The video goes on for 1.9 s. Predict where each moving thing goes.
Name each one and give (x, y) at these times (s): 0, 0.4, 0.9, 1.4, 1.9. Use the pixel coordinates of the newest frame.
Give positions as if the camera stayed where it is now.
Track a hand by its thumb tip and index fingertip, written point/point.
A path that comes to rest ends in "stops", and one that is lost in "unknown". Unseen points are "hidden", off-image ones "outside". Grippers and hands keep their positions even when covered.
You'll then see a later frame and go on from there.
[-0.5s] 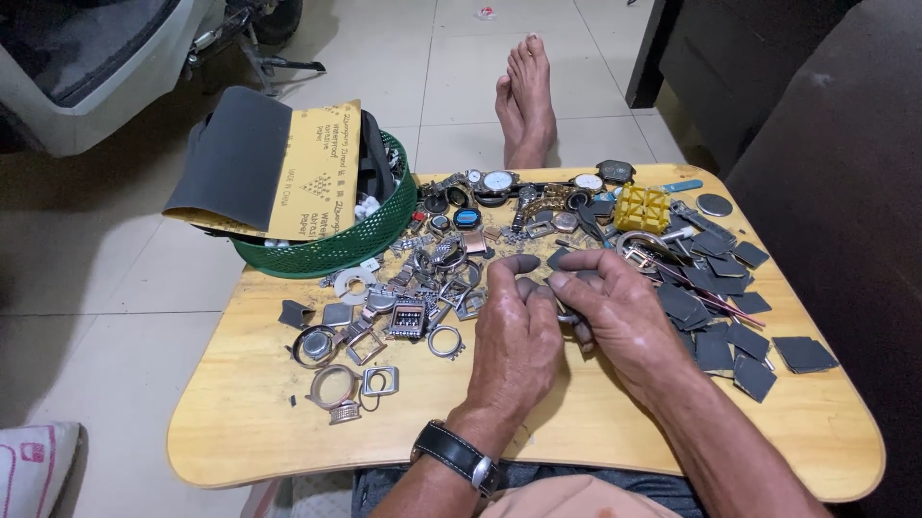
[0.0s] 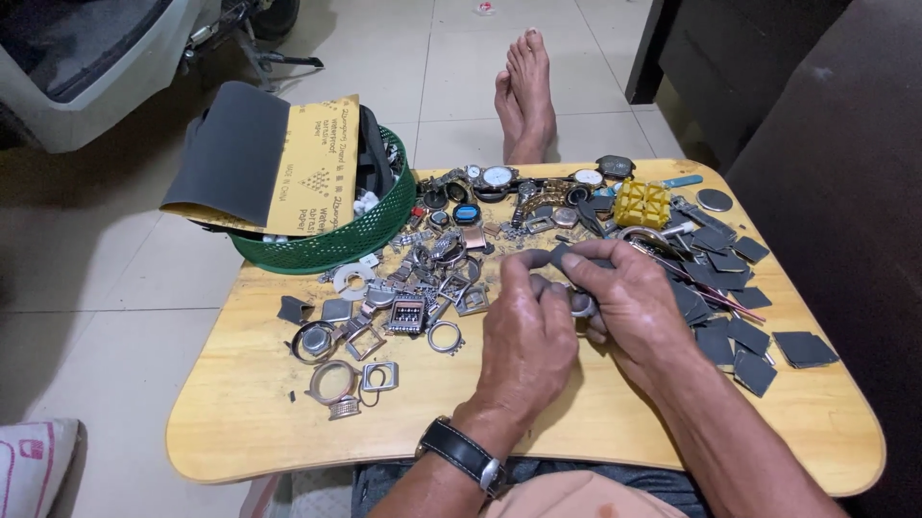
small dark sandpaper piece: (562, 259) (576, 299) (566, 301) (563, 259) (568, 301)
left hand: (545, 290)/(544, 253) (536, 284)/(530, 251) (527, 280)/(515, 248) (548, 287)/(549, 249) (526, 276)/(517, 248)
right hand: (570, 255)/(575, 245) (563, 270)/(571, 251) (556, 276)/(575, 245) (572, 258)/(574, 248) (554, 278)/(564, 252)

